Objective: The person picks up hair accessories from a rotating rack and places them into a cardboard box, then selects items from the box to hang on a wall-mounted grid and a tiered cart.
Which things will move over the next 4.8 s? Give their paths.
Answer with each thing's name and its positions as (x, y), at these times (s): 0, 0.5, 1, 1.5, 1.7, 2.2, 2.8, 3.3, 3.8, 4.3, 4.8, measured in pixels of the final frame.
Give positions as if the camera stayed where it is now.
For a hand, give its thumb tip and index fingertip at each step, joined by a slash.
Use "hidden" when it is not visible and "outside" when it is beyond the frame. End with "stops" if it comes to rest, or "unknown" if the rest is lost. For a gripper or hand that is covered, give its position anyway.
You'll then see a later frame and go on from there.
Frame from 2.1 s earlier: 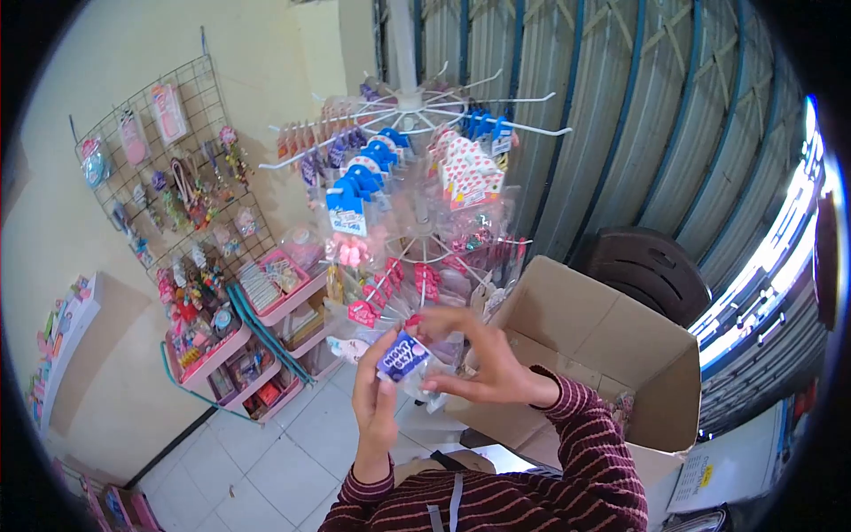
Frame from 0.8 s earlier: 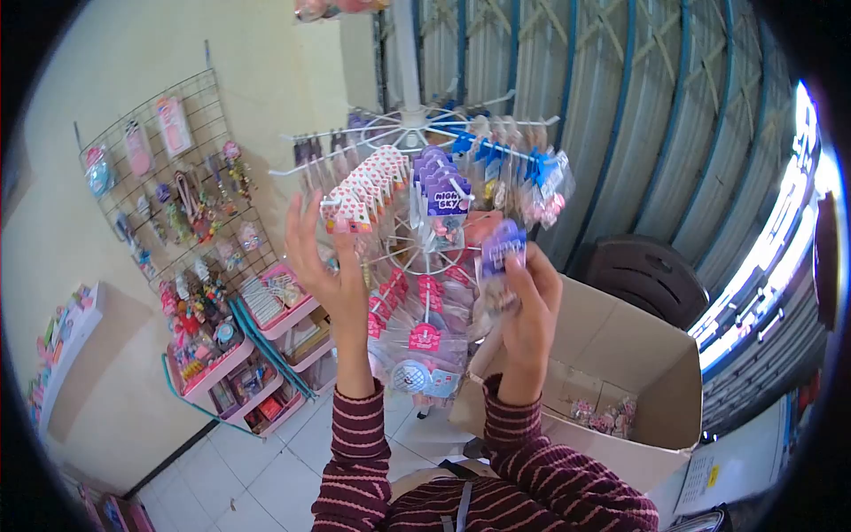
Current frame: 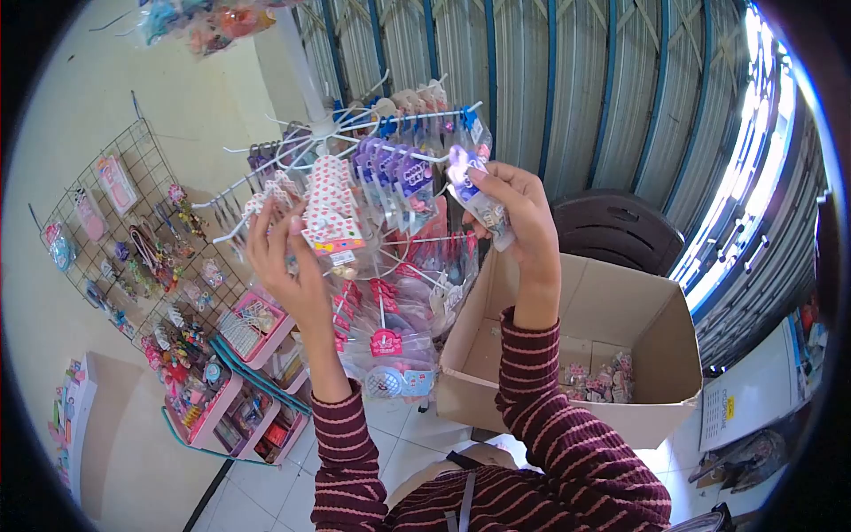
white rotating display rack: (356, 213) (338, 234) (338, 234) (338, 234) (338, 234) (338, 234) (338, 234) (338, 234) (338, 234) (348, 207) (352, 208)
small purple Night Sky packet: (476, 196) (423, 203) (423, 203) (423, 203) (423, 203) (423, 203) (423, 203) (423, 203) (423, 203) hidden hidden
heart-patterned accessory packet: hidden hidden hidden (542, 405) (546, 402) (545, 346) (560, 302) (534, 250) (510, 279) (504, 175) (324, 246)
pink dotted packet of star clips: hidden hidden hidden (575, 370) (566, 378) (564, 376) (565, 374) (569, 342) (555, 319) (542, 328) (537, 331)
left hand: (296, 225)/(300, 209) (330, 372)/(295, 336) (597, 275)/(591, 274) (539, 407)/(530, 395) (546, 406)/(536, 397) (538, 346)/(533, 345) (553, 302)/(547, 303) (523, 259)/(517, 261) (518, 296)/(501, 300) (494, 189)/(482, 184) (282, 270)/(282, 269)
right hand: (479, 170)/(469, 184) (485, 234)/(474, 224) (580, 346)/(574, 343) (581, 375)/(585, 365) (574, 383)/(577, 372) (569, 380)/(573, 366) (570, 377)/(574, 357) (568, 345)/(564, 340) (558, 325)/(551, 320) (549, 331)/(541, 319) (551, 330)/(544, 322)

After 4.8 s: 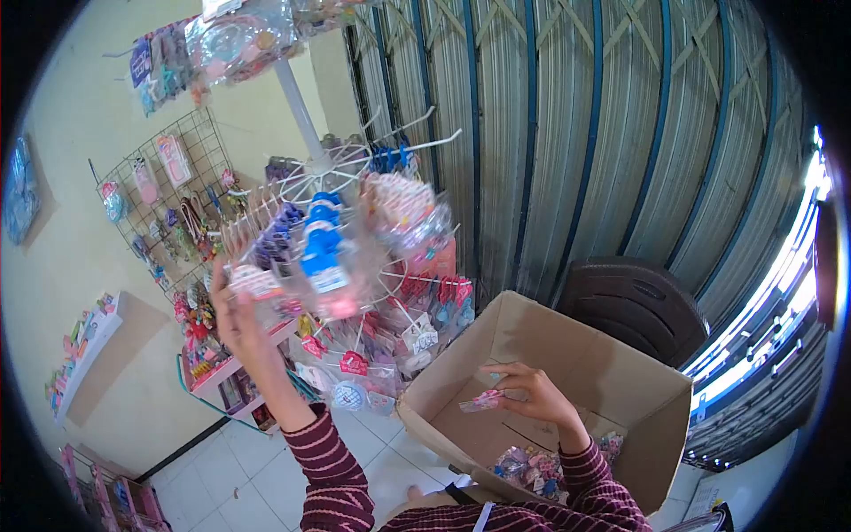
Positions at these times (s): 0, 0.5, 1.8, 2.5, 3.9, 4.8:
white rotating display rack: (346, 239) (332, 237) (332, 237) (314, 200) (342, 243) (342, 243)
heart-patterned accessory packet: (259, 289) (268, 288) (317, 249) (265, 279) hidden hidden
pink dotted packet of star clips: (483, 400) (467, 407) (455, 302) (231, 114) hidden hidden
left hand: (241, 293)/(246, 291) (249, 280)/(253, 299) (308, 263)/(292, 255) unknown
right hand: (497, 404)/(495, 394) (476, 411)/(469, 401) (452, 305)/(444, 297) (206, 104)/(234, 84) (547, 408)/(546, 397) (532, 480)/(532, 471)

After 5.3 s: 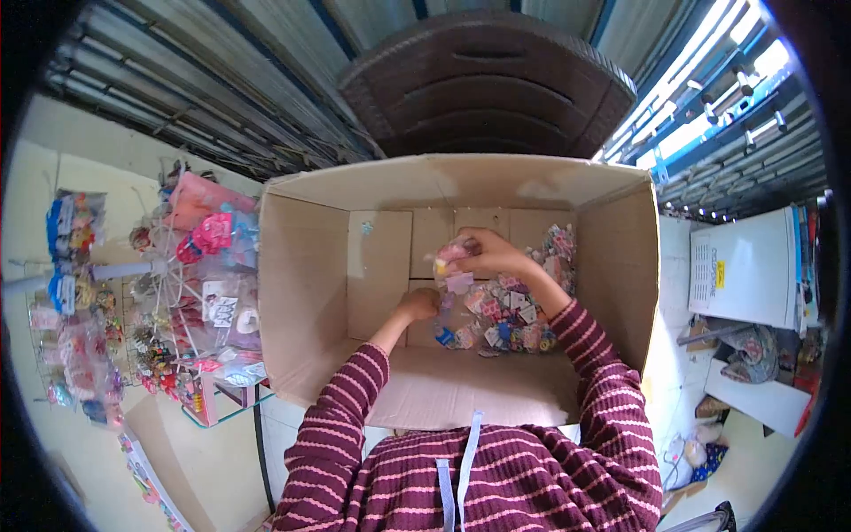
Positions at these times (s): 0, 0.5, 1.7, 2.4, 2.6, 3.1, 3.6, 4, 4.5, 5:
white rotating display rack: (120, 273) (120, 273) (82, 341) (66, 402) stops
packet of blue hair ties: (445, 306) (260, 346) (119, 479) hidden hidden hidden hidden hidden (115, 507) (136, 464)
Night Sky packet with red and yellow accessory: (455, 262) (342, 281) hidden hidden hidden hidden hidden hidden hidden hidden
left hand: (435, 313)/(435, 306) (261, 372)/(255, 362) (136, 486)/(122, 477) unknown
right hand: (455, 267)/(452, 251) (344, 315)/(332, 269) unknown

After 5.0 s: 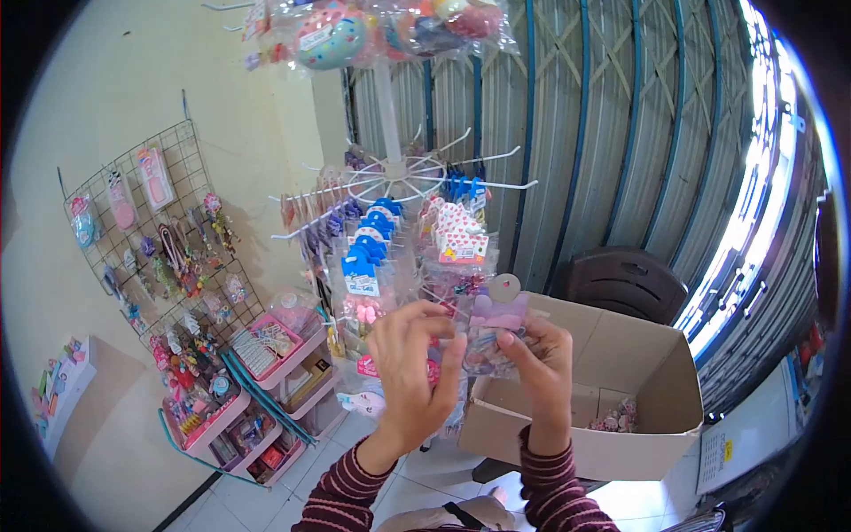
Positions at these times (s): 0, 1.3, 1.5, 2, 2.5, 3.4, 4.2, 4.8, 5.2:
white rotating display rack: (402, 226) (402, 223) (399, 223) (404, 217) (397, 213) (393, 202) (395, 191) (392, 264) (392, 264)
packet of blue hair ties: (495, 330) (553, 355) (537, 356) (543, 357) (575, 355) (626, 231) (582, 28) outside outside
left hand: (457, 343)/(448, 327) (293, 256)/(285, 246) (340, 271)/(321, 249) (403, 276)/(390, 238) (246, 209)/(233, 184) outside outside outside (332, 43)/outside
right hand: (496, 344)/(484, 319) (560, 354)/(568, 335) (543, 350)/(563, 338) (547, 358)/(563, 360) (582, 355)/(591, 363) (640, 232)/(656, 218) (587, 25)/outside outside (468, 61)/(443, 32)

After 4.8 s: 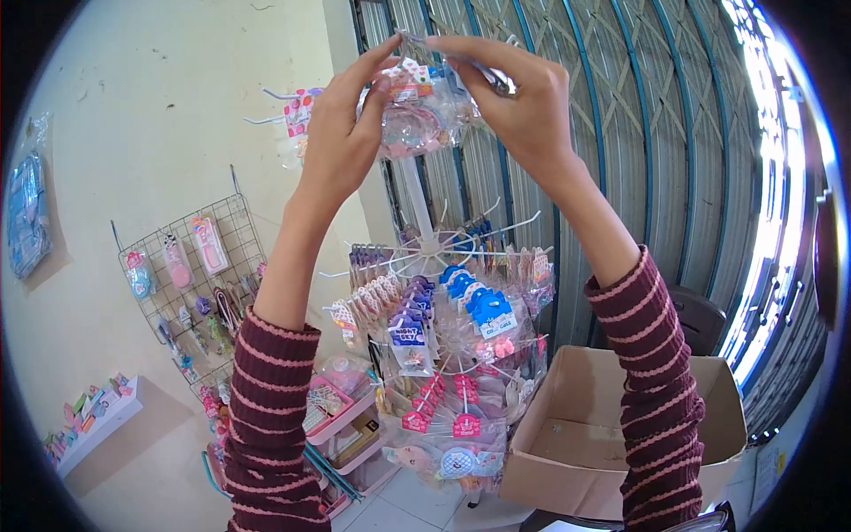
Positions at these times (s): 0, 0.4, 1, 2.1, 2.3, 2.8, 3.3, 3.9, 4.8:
packet of blue hair ties: (459, 64) (411, 114) stops
pink polka-dot accessory packet: hidden hidden hidden (672, 436) (647, 429) (646, 404) (628, 357) (522, 410) (521, 401)
pink polka-dot accessory packet: hidden hidden hidden hidden hidden (682, 434) (652, 395) (575, 265) (536, 275)
left hand: (388, 80)/(395, 42) (350, 181)/(334, 135) (637, 407)/(638, 402) (639, 438)/(632, 428) (653, 425)/(642, 413) (645, 394)/(643, 398) (619, 362)/(621, 353) (549, 413)/(535, 401) (543, 407)/(520, 395)
right hand: (464, 65)/(444, 47) (465, 157)/(439, 138) (703, 371)/(708, 341) (672, 430)/(673, 427) (659, 421)/(655, 422) (674, 447)/(689, 423) (657, 395)/(656, 388) (576, 289)/(576, 284) (555, 259)/(560, 255)

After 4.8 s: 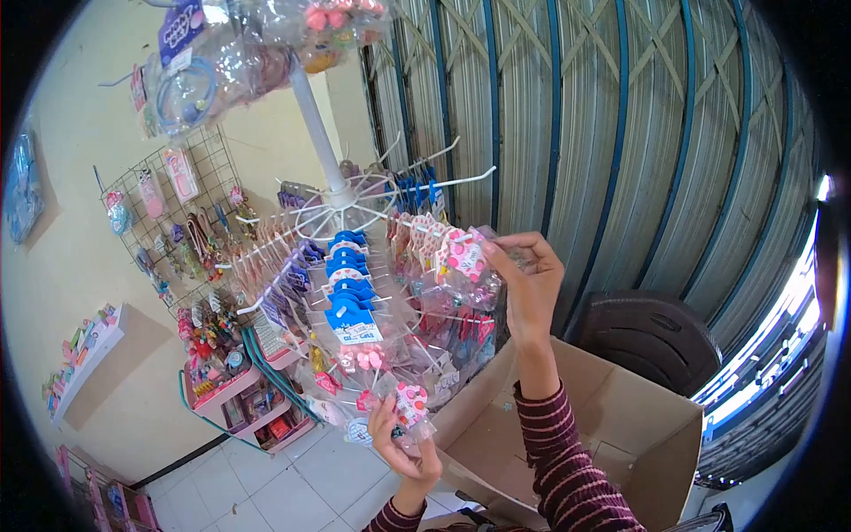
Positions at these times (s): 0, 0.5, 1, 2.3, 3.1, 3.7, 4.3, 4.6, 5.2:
pink polka-dot accessory packet: (410, 410) (435, 402) (460, 263) hidden hidden (462, 263) stops
heart-patterned packet of beaded clips: hidden hidden hidden hidden (615, 467) (607, 405) (499, 407) (493, 412) (544, 354)
heart-patterned accessory packets: hidden hidden hidden hidden hidden (570, 410) (467, 410) (468, 410) (471, 397)
left hand: (424, 431)/(391, 414) (466, 451)/(393, 440) (464, 463)/(394, 442) (593, 437)/(599, 413) (587, 451)/(594, 428) (573, 422)/(570, 401) (459, 413)/(465, 406) (458, 408)/(466, 406) (441, 394)/(449, 402)
right hand: (492, 247)/(502, 242) (442, 412)/(440, 400) (476, 262)/(469, 260) (612, 506)/(613, 486) (623, 480)/(626, 469) (607, 425)/(601, 399) (510, 422)/(515, 393) (506, 424)/(514, 383) (557, 346)/(561, 332)

